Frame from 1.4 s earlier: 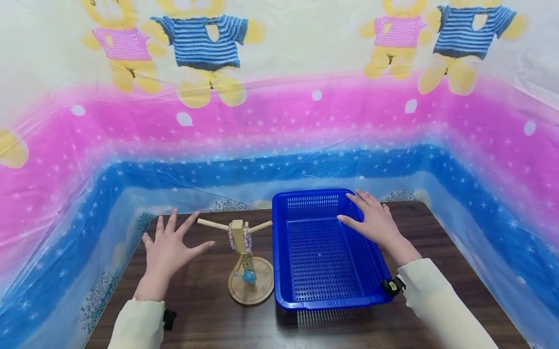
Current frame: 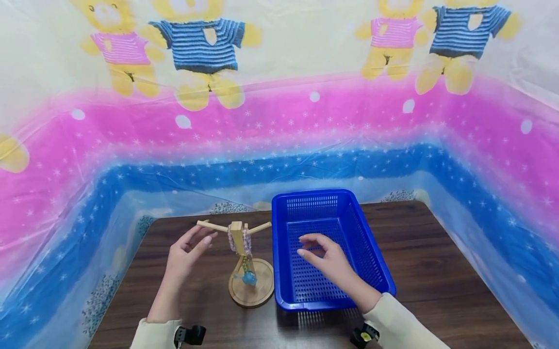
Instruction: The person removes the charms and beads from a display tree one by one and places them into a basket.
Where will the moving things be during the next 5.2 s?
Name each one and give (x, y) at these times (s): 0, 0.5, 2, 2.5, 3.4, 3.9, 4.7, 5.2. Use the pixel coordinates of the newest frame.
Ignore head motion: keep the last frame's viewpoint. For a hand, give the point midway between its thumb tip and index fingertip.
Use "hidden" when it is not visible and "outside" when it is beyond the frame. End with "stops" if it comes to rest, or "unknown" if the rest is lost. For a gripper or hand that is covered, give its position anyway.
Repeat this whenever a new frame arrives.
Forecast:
blue charm keychain: (250, 276) (250, 276) (249, 275) (248, 276) (243, 284) (241, 289) (242, 293) (248, 290)
right hand: (294, 242) (265, 250) (244, 255) (243, 257) (239, 264) (237, 267) (238, 271) (244, 268)

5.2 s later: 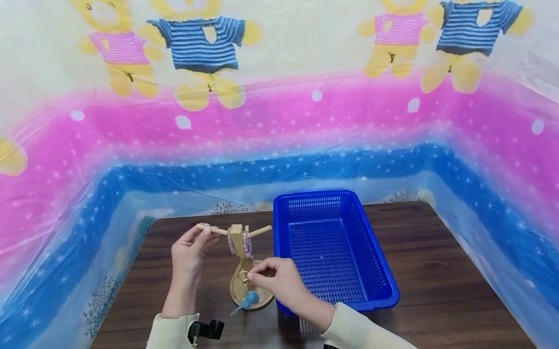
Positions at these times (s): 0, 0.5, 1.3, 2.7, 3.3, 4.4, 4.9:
blue charm keychain: (249, 294) (260, 280) (285, 255) (304, 246) (301, 244) (306, 241) (306, 241)
right hand: (245, 271) (257, 257) (284, 233) (302, 226) (297, 224) (304, 219) (307, 220)

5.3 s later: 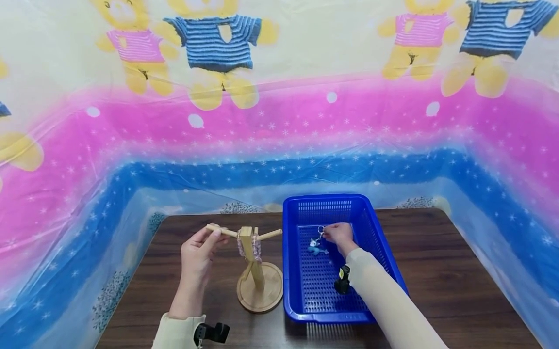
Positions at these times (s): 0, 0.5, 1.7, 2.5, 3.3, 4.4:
right hand: (318, 227) (320, 235) (320, 236) (320, 230) (298, 230) (274, 227)

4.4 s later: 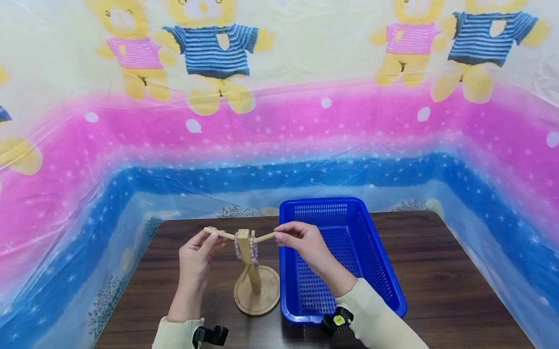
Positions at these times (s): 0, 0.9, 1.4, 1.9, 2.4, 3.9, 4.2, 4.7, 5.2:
left hand: (216, 227) (218, 223) (224, 219) (233, 215) (238, 214) (216, 222) (215, 241) (222, 250) (224, 252)
right hand: (271, 229) (269, 237) (264, 249) (252, 259) (243, 264) (238, 266) stops

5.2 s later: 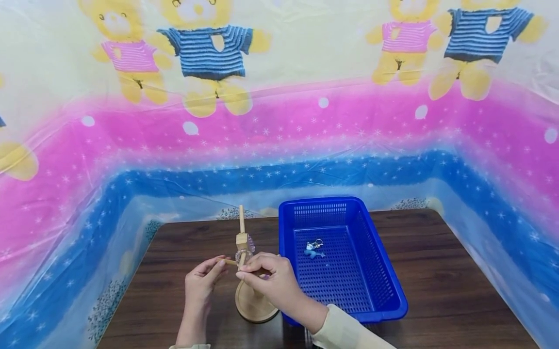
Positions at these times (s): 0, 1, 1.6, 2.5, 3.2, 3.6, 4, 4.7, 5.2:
pale pink bead bracelet: (242, 258) (242, 258) (241, 262) (242, 262) (241, 267) (241, 271) (240, 275) (240, 279) (246, 282)
right hand: (237, 269) (251, 246) (246, 248) (244, 251) (243, 256) (242, 260) (242, 263) (240, 268) (244, 268)

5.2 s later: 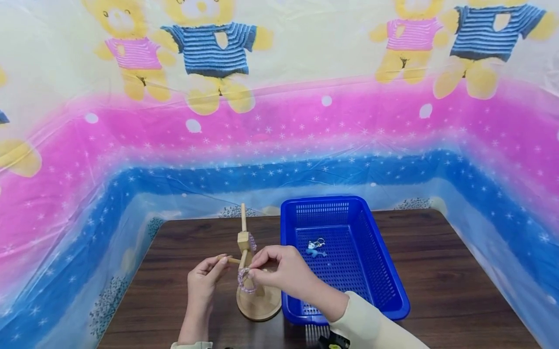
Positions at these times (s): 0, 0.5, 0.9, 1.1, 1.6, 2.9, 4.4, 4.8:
pale pink bead bracelet: (247, 280) (270, 270) (288, 258) (295, 253) (303, 252) (305, 280) (308, 277) (308, 276)
right hand: (246, 267) (267, 257) (284, 247) (291, 242) (297, 242) (301, 267) (308, 258) (306, 259)

